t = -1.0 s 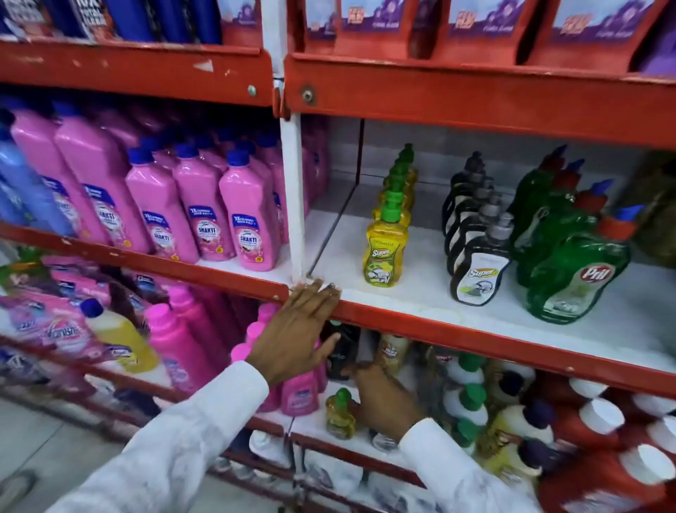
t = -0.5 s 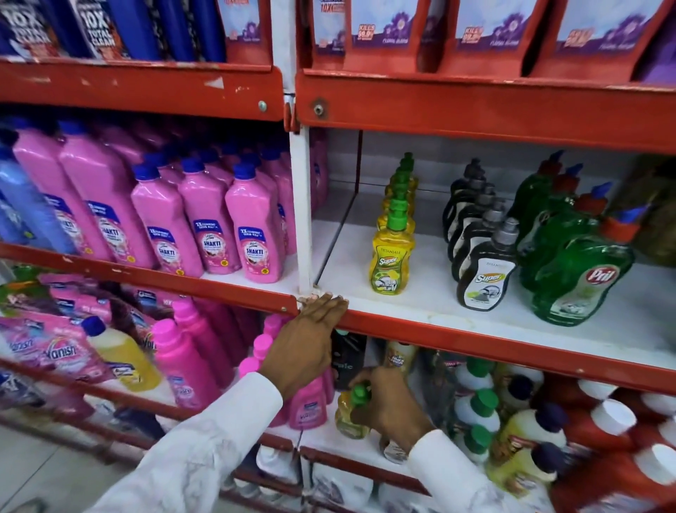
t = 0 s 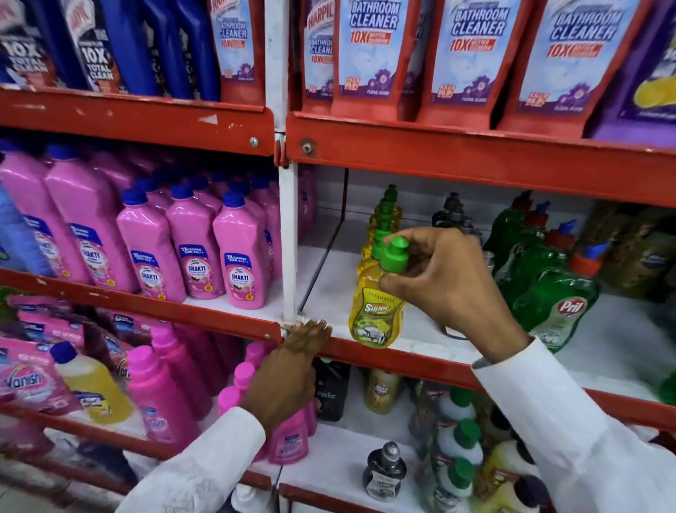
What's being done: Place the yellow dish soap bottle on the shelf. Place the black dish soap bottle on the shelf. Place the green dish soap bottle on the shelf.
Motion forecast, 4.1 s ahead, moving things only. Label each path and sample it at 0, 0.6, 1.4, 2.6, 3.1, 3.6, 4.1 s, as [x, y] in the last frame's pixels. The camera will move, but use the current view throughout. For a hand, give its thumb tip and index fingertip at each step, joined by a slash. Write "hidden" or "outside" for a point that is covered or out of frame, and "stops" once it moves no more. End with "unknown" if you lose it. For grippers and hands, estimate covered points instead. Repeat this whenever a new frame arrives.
black dish soap bottle with grey cap: [384, 473] [384, 473] [388, 468] [457, 320] [450, 319] stops
green Pril dish soap bottle: hidden hidden outside outside outside outside [574, 322]
left hand: [302, 367]/[328, 324] [320, 381]/[334, 331] [376, 387]/[386, 345] [413, 391]/[417, 350] [516, 418]/[532, 375] [521, 424]/[520, 376] [520, 418]/[516, 372]
right hand: [380, 282]/[383, 248] [372, 288]/[375, 252] [387, 461]/[384, 452] [455, 300]/[456, 262] [637, 375]/outside outside [545, 325]/[595, 321]

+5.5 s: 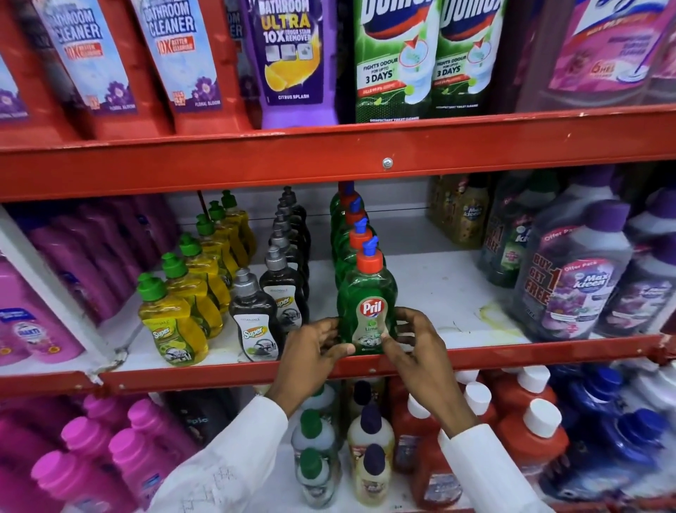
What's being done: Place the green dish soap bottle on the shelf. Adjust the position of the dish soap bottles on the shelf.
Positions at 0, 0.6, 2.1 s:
black dish soap bottle with grey cap: [256, 320] [256, 321] [281, 322]
left hand: [355, 348]/[349, 319] [248, 350]/[246, 321] [160, 354]/[149, 322]
right hand: [383, 337]/[393, 312] [282, 342]/[282, 314] [192, 351]/[197, 327]

